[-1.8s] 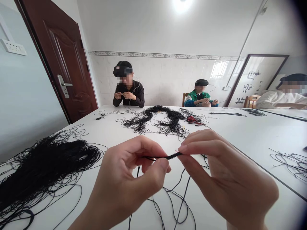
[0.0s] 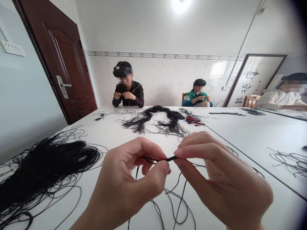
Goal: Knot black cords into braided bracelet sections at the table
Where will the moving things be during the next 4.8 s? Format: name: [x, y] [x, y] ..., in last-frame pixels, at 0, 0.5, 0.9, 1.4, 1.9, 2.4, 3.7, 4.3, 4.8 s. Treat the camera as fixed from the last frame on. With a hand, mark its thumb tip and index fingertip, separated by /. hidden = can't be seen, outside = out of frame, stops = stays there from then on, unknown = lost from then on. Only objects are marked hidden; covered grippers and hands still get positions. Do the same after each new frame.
black cord with braided section: [171, 158] [171, 159] [171, 159] [171, 160] [171, 160] [170, 161] [168, 155] [168, 156] [177, 160]
left hand: [164, 161]/[166, 165] [164, 161]/[167, 165] [164, 161]/[167, 166] [165, 161]/[169, 165] [163, 162]/[168, 167] [164, 161]/[168, 165] [156, 154]/[159, 160] [156, 154]/[158, 161] [158, 162]/[176, 167]
right hand: [179, 158]/[178, 162] [178, 158]/[177, 162] [178, 157]/[178, 161] [177, 159]/[177, 163] [175, 156]/[175, 161] [174, 157]/[174, 163] [181, 154]/[180, 157] [179, 155]/[181, 159] [187, 159]/[194, 168]

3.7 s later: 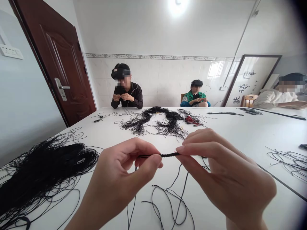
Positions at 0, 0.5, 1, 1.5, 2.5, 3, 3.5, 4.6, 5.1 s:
black cord with braided section: [168, 155] [168, 157] [177, 160] [168, 155] [173, 157] [173, 156] [172, 157] stops
left hand: [156, 154]/[159, 160] [156, 155]/[158, 161] [159, 163]/[176, 167] [160, 157]/[162, 161] [163, 159]/[173, 161] [159, 160]/[170, 164] [158, 161]/[167, 165] [160, 162]/[167, 165] [156, 161]/[167, 164]
right hand: [181, 154]/[180, 157] [179, 155]/[181, 159] [187, 159]/[194, 167] [178, 155]/[182, 160] [179, 157]/[178, 159] stops

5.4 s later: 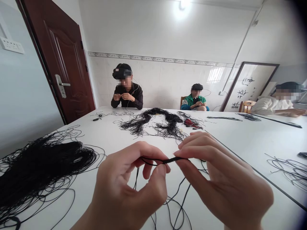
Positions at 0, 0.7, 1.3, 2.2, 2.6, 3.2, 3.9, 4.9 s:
left hand: [154, 163]/[168, 166] [155, 164]/[165, 166] [153, 164]/[164, 167] [155, 166]/[166, 172] [154, 164]/[165, 167] [156, 163]/[167, 169] [159, 161]/[166, 169] [162, 158]/[163, 160]

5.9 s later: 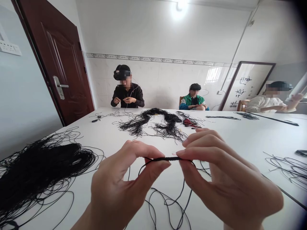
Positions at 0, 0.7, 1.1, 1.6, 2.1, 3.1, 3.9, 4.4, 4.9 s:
black cord with braided section: [170, 158] [170, 162] [170, 163] [169, 164] [168, 164] [167, 164] [166, 164] [170, 159] [169, 159]
left hand: [158, 156]/[161, 162] [159, 166]/[166, 168] [156, 166]/[166, 168] [153, 166]/[162, 170] [156, 165]/[164, 169] [156, 164]/[166, 169] [157, 163]/[165, 167] [156, 162]/[163, 163] [152, 163]/[160, 165]
right hand: [181, 157]/[180, 159] [183, 155]/[183, 163] [184, 155]/[185, 162] [183, 155]/[183, 164] [182, 155]/[183, 165] [176, 156]/[179, 165] [178, 159]/[179, 166] [181, 158]/[184, 162] [180, 158]/[182, 162]

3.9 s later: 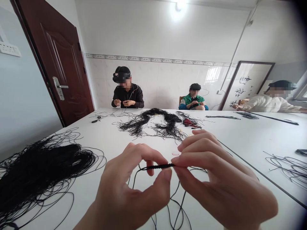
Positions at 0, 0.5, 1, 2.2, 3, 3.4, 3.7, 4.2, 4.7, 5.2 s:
black cord with braided section: [164, 166] [168, 161] [168, 161] [168, 163] [168, 165] [167, 166] [168, 166] [166, 166] stops

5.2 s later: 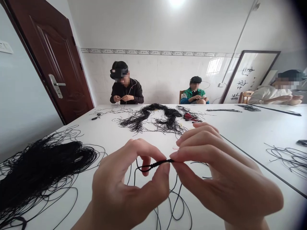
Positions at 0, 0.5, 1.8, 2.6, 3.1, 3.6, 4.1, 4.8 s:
left hand: [154, 164]/[162, 166] [159, 164]/[165, 166] [156, 157]/[165, 173] [148, 157]/[157, 166] [150, 163]/[169, 168] [149, 163]/[164, 169] [145, 163]/[159, 169] [148, 161]/[156, 168]

